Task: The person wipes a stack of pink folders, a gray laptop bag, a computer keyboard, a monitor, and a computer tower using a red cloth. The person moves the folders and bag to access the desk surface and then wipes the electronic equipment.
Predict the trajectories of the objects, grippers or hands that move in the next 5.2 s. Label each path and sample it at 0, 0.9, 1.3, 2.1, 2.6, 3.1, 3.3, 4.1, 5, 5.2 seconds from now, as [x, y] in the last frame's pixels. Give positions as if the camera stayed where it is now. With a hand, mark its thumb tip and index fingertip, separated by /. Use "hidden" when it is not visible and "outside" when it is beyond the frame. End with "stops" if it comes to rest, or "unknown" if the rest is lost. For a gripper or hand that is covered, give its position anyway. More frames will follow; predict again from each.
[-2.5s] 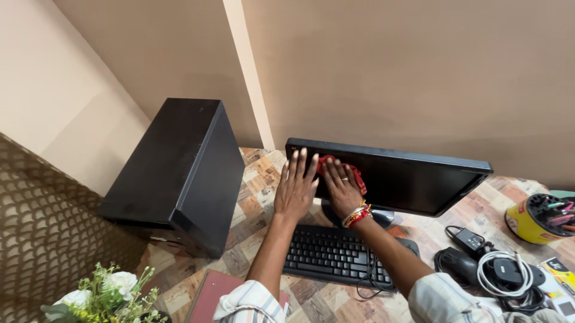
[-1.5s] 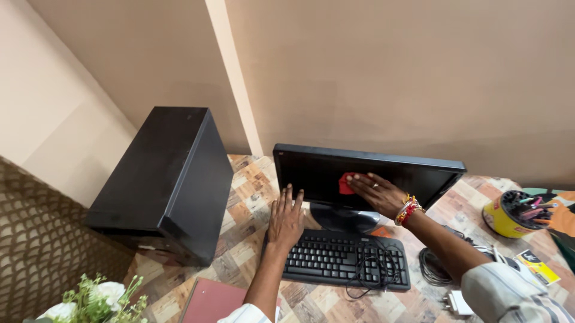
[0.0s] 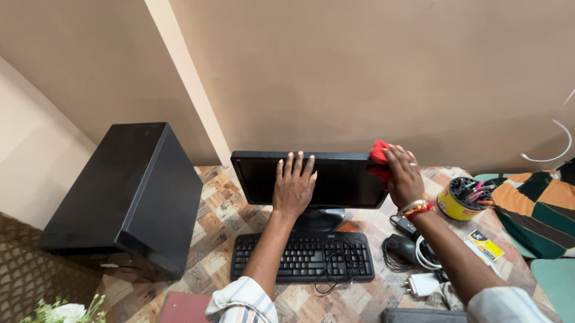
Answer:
red cloth: [379, 158] [361, 220] [313, 206] [160, 196] [121, 178] [111, 178] [121, 171] [131, 144] [167, 188] [173, 192]
black computer tower: [128, 203] [128, 203] [128, 203] [128, 203] [128, 203] [128, 203] [128, 203] [128, 203] [115, 192] [124, 195]
left hand: [317, 175]/[311, 155] [302, 183]/[293, 158] [262, 195]/[252, 173] [127, 207]/[119, 193] [120, 206]/[111, 192] [123, 207]/[107, 193] [126, 199]/[108, 186] [124, 186]/[104, 176] [105, 182]/[76, 176] [117, 188]/[87, 184]
right hand: [395, 175]/[388, 150] [365, 208]/[361, 202] [316, 202]/[307, 180] [171, 197]/[160, 171] [132, 183]/[124, 167] [118, 186]/[112, 171] [127, 176]/[121, 163] [136, 148]/[135, 135] [160, 197]/[171, 187] [166, 204]/[170, 193]

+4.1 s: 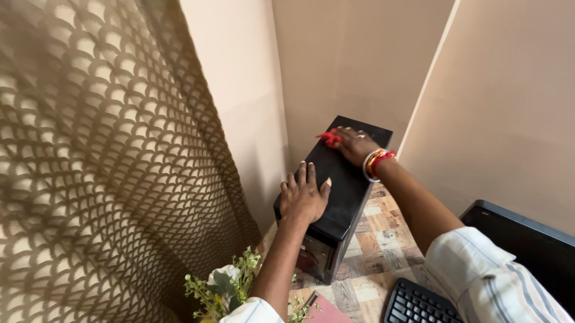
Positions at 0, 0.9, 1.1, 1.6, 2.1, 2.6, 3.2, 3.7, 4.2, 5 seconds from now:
red cloth: [331, 138] [356, 200] [362, 207] [389, 216] [387, 207] [394, 183] [382, 168] [381, 212] [369, 205] [375, 205]
black computer tower: [334, 190] [329, 189] [333, 195] [361, 203] [361, 198] [358, 194] [352, 193] [345, 196] [344, 194] [347, 191]
left hand: [328, 182]/[309, 163] [319, 173]/[292, 155] [325, 183]/[295, 166] [356, 198]/[324, 175] [376, 200]/[361, 174] [379, 203]/[361, 171] [355, 187]/[343, 162] [354, 188]/[340, 163] [351, 189]/[338, 163] [350, 189]/[332, 160]
right hand: [336, 145]/[336, 131] [353, 208]/[353, 198] [356, 218]/[352, 205] [385, 230]/[384, 215] [381, 222]/[383, 202] [393, 195]/[390, 180] [378, 177]/[387, 162] [379, 213]/[381, 204] [366, 217]/[371, 199] [371, 212]/[377, 204]

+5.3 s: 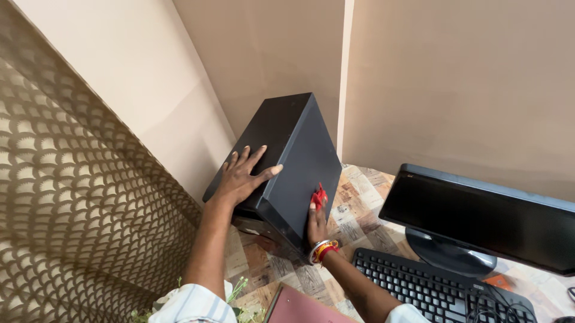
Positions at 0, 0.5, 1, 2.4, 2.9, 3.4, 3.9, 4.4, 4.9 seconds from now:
red cloth: [318, 197] [313, 200] [311, 191] [322, 226] [314, 241] [335, 265] [351, 301] outside outside
black computer tower: [280, 174] [275, 174] [277, 172] [284, 177] [294, 180] stops
left hand: [278, 174]/[262, 148] [273, 173]/[272, 150] [287, 188]/[286, 165] [304, 192]/[299, 156] [321, 208]/[323, 176] [334, 242]/[327, 214] outside/[323, 304] outside outside
right hand: [314, 206]/[320, 195] [308, 210]/[318, 200] [305, 201]/[316, 189] [318, 228]/[321, 221] [316, 224]/[316, 213] [331, 255]/[330, 233] [349, 308]/[350, 283] outside/[358, 322] outside

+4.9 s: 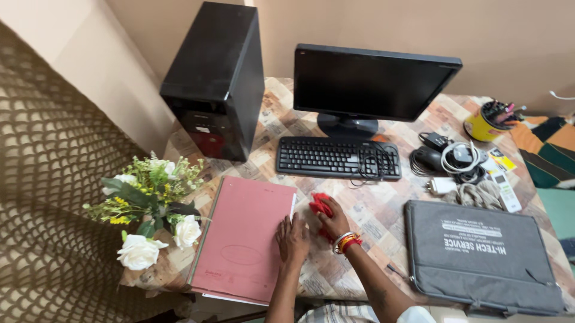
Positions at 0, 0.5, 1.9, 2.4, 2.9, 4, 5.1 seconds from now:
red cloth: [321, 206] [317, 224] [404, 240] [429, 243] [424, 240] [426, 241] [444, 242]
left hand: [306, 226]/[295, 212] [315, 237]/[306, 221] [390, 250]/[385, 231] [410, 256]/[406, 238] [417, 268]/[407, 237] [422, 268]/[412, 235] [444, 267]/[426, 239]
right hand: [318, 213]/[322, 197] [324, 243]/[319, 223] [399, 255]/[408, 235] [430, 250]/[439, 238] [420, 251]/[429, 236] [423, 253]/[430, 237] [452, 262]/[446, 239]

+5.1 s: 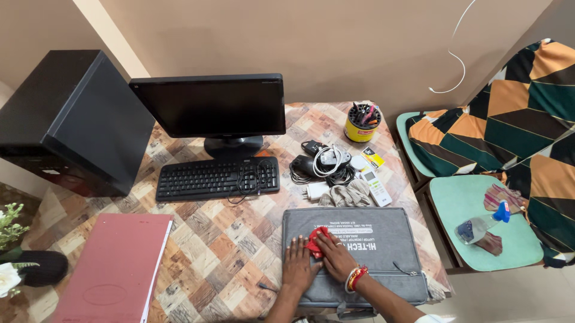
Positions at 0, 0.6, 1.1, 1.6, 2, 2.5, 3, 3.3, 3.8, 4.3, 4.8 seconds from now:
red cloth: [315, 240] [310, 239] [345, 224] [354, 225] [354, 230] [347, 234] [356, 224] [376, 224] [386, 221] [360, 240] [381, 242]
left hand: [321, 265]/[305, 240] [314, 267]/[302, 241] [328, 260]/[311, 232] [334, 256]/[318, 230] [339, 252]/[326, 229] [337, 247]/[329, 227] [344, 245]/[337, 226] [344, 244]/[337, 224] [344, 243]/[337, 223] [345, 242]/[338, 222] [354, 255]/[351, 236]
right hand: [324, 258]/[316, 237] [314, 258]/[306, 237] [341, 238]/[341, 221] [356, 241]/[349, 223] [351, 246]/[349, 227] [346, 250]/[342, 232] [359, 243]/[352, 223] [370, 236]/[372, 218] [382, 234]/[382, 217] [352, 254]/[356, 237] [371, 252]/[379, 236]

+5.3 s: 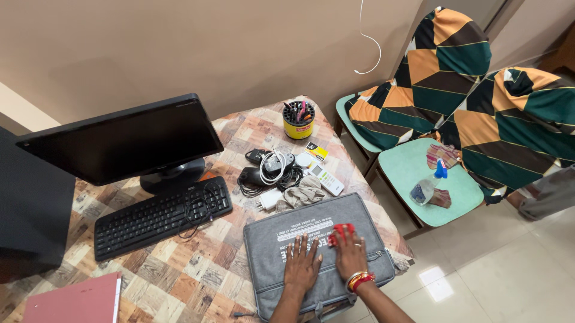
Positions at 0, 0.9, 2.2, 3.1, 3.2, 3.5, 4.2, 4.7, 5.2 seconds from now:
red cloth: [341, 233] [319, 241] [281, 256] [296, 223] [287, 227] [264, 246] [260, 246] [229, 281] [206, 293]
left hand: [321, 258]/[316, 239] [291, 265]/[280, 246] [274, 274]/[262, 255] [280, 276]/[268, 258] [279, 276]/[268, 257] [281, 277]/[268, 260] [233, 307]/[215, 293] [227, 312]/[212, 296] [198, 315]/[182, 302]
right hand: [338, 248]/[337, 229] [311, 256]/[314, 237] [280, 277]/[274, 259] [290, 238]/[289, 220] [283, 240]/[280, 222] [269, 262]/[261, 247] [263, 262]/[256, 247] [236, 299]/[225, 280] [222, 306]/[205, 287]

